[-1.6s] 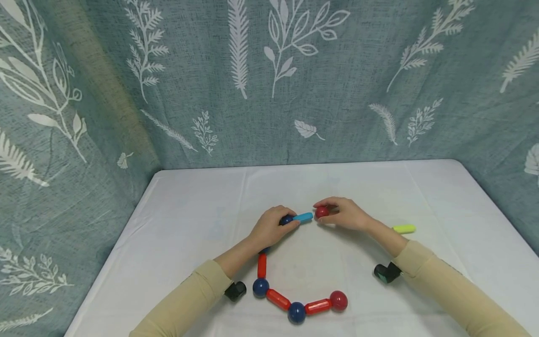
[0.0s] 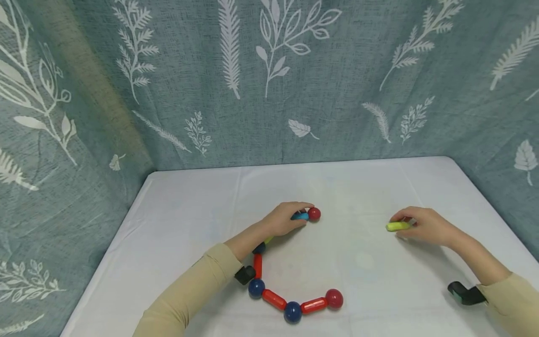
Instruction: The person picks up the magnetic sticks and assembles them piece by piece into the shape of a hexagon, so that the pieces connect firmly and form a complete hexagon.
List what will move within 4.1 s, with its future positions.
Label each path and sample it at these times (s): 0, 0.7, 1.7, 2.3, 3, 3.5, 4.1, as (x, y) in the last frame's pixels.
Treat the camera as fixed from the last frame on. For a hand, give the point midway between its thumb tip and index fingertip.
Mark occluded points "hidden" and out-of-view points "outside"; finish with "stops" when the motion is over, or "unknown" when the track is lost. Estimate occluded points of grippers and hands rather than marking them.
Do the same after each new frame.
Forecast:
red magnetic ball: (314, 214) (314, 214) (313, 215) hidden hidden (343, 234) hidden
yellow-green magnetic stick: (398, 226) (353, 226) (324, 221) (345, 235) (329, 246) (332, 245) (340, 234)
chain of magnetic sticks and balls: (258, 266) (258, 267) (257, 265) (278, 205) (280, 207) (284, 205) (286, 208)
left hand: (299, 213) (298, 213) (321, 293) (292, 265) (313, 250) (276, 197) (276, 203)
right hand: (377, 225) (336, 226) (298, 214) (332, 230) (316, 242) (309, 207) (314, 197)

